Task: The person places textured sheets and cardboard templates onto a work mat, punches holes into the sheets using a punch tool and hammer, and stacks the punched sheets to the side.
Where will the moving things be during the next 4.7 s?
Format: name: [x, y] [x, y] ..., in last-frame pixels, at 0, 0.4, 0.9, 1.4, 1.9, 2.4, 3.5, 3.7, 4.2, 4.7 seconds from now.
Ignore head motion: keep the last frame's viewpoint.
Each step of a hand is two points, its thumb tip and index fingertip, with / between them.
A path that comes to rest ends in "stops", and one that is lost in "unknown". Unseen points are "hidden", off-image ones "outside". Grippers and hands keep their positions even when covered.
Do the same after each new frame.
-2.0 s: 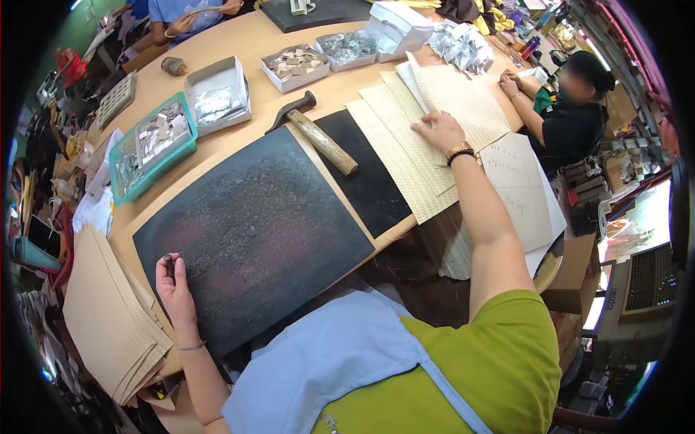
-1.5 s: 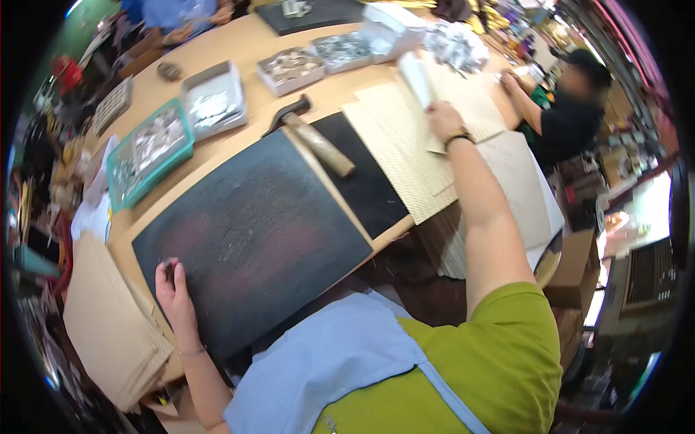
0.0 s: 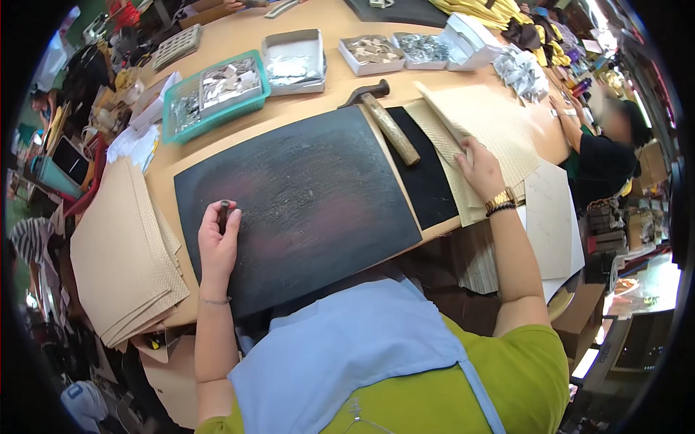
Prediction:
metal hole punch: [224, 215] [222, 214] [289, 206] [375, 192] [367, 197] [352, 218] [165, 227] [187, 209] [210, 185] [237, 141]
cream woven-texture sheet: [483, 136] [468, 136] stops
cream woven-texture sheet: [119, 247] [119, 247] [119, 247] [119, 247] [115, 259] [238, 243] [278, 229] [283, 224] stops
left hand: [236, 212]/[234, 207] [236, 212]/[232, 207] [282, 226]/[289, 214] [147, 246]/[127, 245] [150, 255]/[137, 257] [342, 240]/[350, 204] [173, 218]/[174, 216] [184, 200]/[188, 185] [215, 190]/[211, 176] [243, 148]/[238, 132]
right hand: [456, 157]/[464, 142] [464, 153]/[488, 141] [321, 235]/[311, 205] [365, 194]/[357, 198] [352, 199]/[344, 202] [346, 239]/[355, 235] [379, 202]/[386, 170] [380, 189]/[387, 159] [388, 148]/[396, 124] [388, 147]/[397, 124]

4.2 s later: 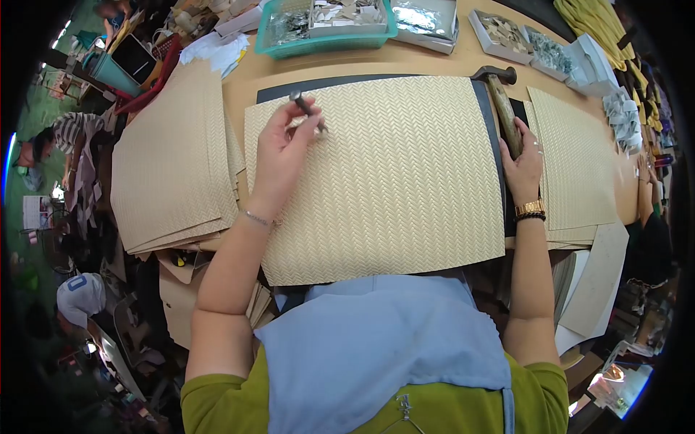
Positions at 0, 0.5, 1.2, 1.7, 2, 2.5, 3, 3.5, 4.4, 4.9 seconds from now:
metal hole punch: [307, 111] [353, 72] [362, 75] [362, 73] [361, 73] [289, 63] [188, 152] [184, 151] [238, 159] [238, 146]
wooden-handled hammer: [504, 110] [504, 110] [502, 102] [453, 42] [435, 30] [512, 102] [513, 108] [514, 114] stops
cream woven-texture sheet: [378, 177] [378, 177] [378, 177] [378, 177] [378, 177] [378, 177] [462, 154] [577, 166] stops
cream woven-texture sheet: [169, 161] [169, 161] [169, 161] [169, 161] [169, 161] [169, 161] [169, 161] [169, 160] [380, 184] [379, 184]
left hand: [313, 119]/[312, 101] [358, 82]/[356, 62] [363, 86]/[362, 71] [364, 87]/[360, 71] [363, 85]/[359, 73] [301, 63]/[301, 61] [209, 152]/[185, 143] [191, 155]/[195, 148] [258, 160]/[247, 160] [254, 147]/[248, 145]
right hand: [504, 140]/[519, 120] [503, 139]/[518, 120] [505, 130]/[515, 112] [473, 96]/[472, 79] [439, 81]/[448, 63] [501, 137]/[516, 114] [572, 153]/[575, 131] [562, 170]/[582, 163] [496, 218]/[504, 183] [489, 185]/[495, 161]

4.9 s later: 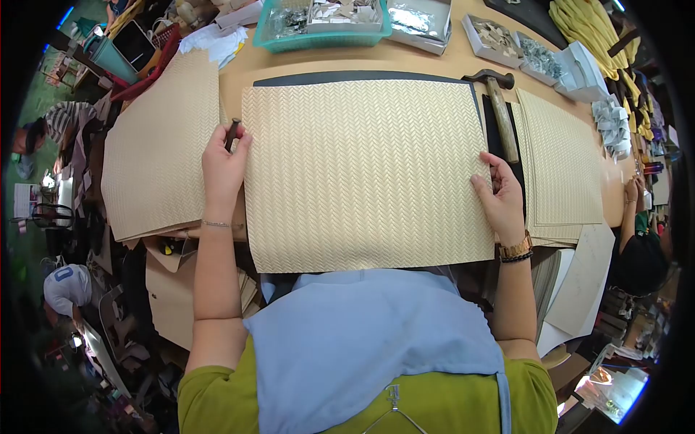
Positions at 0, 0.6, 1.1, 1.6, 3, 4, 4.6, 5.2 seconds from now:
metal hole punch: [231, 133] [227, 135] [228, 127] [229, 120] [220, 125] [220, 126] [224, 127] [236, 120]
cardboard template with handwriting: [581, 279] [581, 279] [581, 279] [581, 279] [581, 279] [587, 277] [629, 156] [366, 165]
left hand: [247, 135]/[241, 133] [244, 130]/[238, 130] [246, 122]/[239, 123] [247, 114]/[240, 115] [235, 116]/[231, 117] [234, 118]/[231, 118] [237, 123]/[235, 119] [253, 118]/[249, 116]
right hand: [475, 179]/[480, 157] [474, 174]/[480, 155] [473, 173]/[480, 155] [474, 167]/[483, 150] [500, 177]/[510, 163] [588, 317]/[580, 312] [651, 266]/[647, 250] [474, 142]/[485, 118]

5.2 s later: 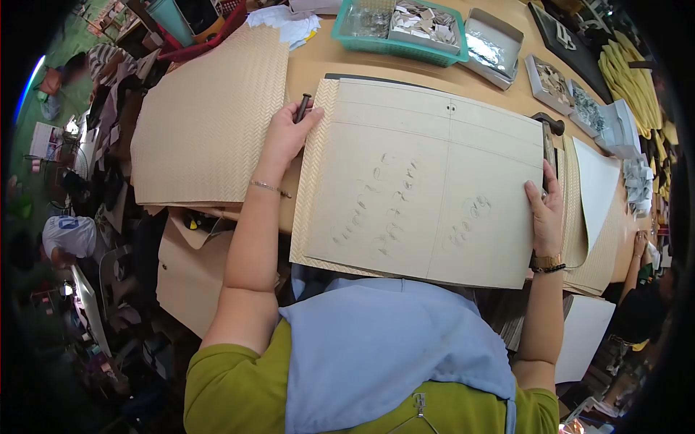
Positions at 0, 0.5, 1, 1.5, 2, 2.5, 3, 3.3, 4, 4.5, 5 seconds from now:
metal hole punch: [302, 107] [302, 108] [303, 107] [303, 108] [303, 109] [303, 109] [302, 107] [371, 82] [410, 86] [439, 62] [441, 90]
left hand: [321, 110]/[315, 107] [323, 110]/[317, 109] [323, 109]/[315, 107] [320, 109]/[316, 109] [320, 109]/[316, 109] [323, 111]/[316, 106] [324, 110]/[314, 105] [386, 97]/[378, 77] [412, 105]/[409, 87] [442, 74]/[441, 68] [448, 91]/[444, 79]
right hand: [528, 182]/[539, 161] [516, 179]/[528, 158] [513, 182]/[527, 164] [502, 162]/[519, 140] [501, 160]/[518, 138] [501, 158]/[516, 134] [501, 159]/[517, 135] stops

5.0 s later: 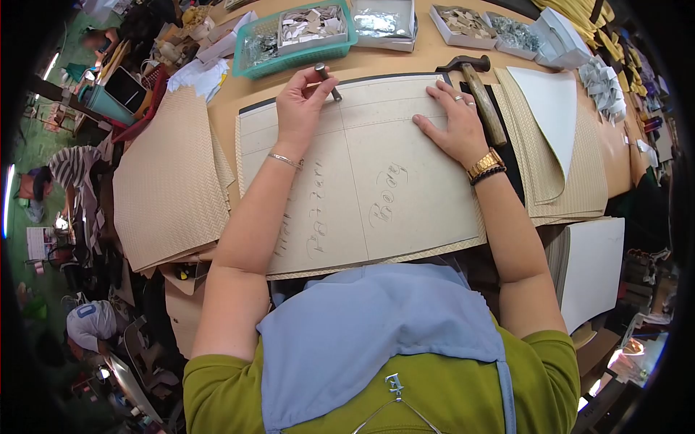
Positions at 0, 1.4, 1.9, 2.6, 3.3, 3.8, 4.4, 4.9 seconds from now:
metal hole punch: [328, 82] [331, 88] [263, 81] [213, 124] [232, 129] [228, 174] [235, 174] [223, 172]
wooden-handled hammer: [481, 99] [366, 58] [493, 105] stops
cardboard template with handwriting: [358, 174] [358, 174] [358, 174] [441, 77] [634, 236] [600, 259] stops
left hand: [334, 81]/[328, 72] [340, 85]/[335, 82] [270, 76]/[273, 82] [223, 119]/[230, 117] [240, 123]/[245, 120] [242, 169]/[233, 167] [257, 173]/[243, 166] [242, 168]/[228, 160]
right hand: [420, 119]/[434, 90] [393, 94]/[403, 85] [452, 164]/[459, 134] [558, 117]/[549, 102] [623, 274]/[621, 270] [502, 174]/[506, 156] [559, 125]/[555, 104] [446, 169]/[470, 134]

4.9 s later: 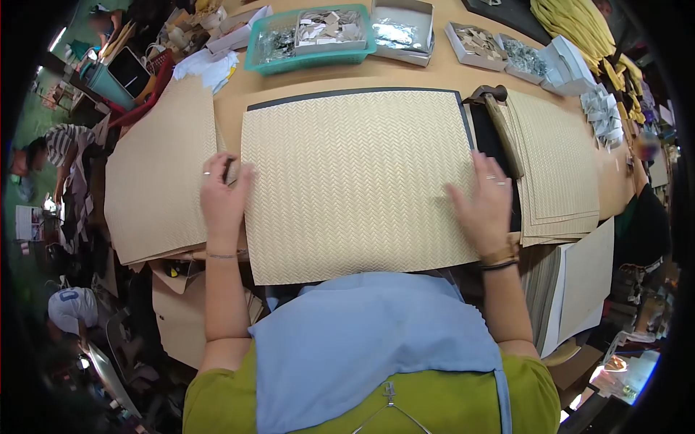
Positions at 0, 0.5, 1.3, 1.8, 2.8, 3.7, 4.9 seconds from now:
metal hole punch: [228, 169] [184, 179] [257, 150] [289, 141] [223, 162] hidden [345, 90]
cream woven-texture sheet: [361, 187] [462, 152] [556, 160] stops
cream woven-texture sheet: [159, 176] [159, 176] [244, 170] [361, 187] [357, 185] [364, 186] [364, 186]
left hand: [249, 168]/[234, 158] [200, 177]/[183, 171] [270, 155]/[274, 156] [308, 151]/[293, 142] [235, 157]/[233, 153] unknown
right hand: [453, 186]/[479, 155] [558, 143]/[574, 112] [539, 158]/[552, 146] [462, 166]/[467, 142] [469, 150]/[483, 127] [490, 137]/[510, 121] [489, 138]/[510, 122]

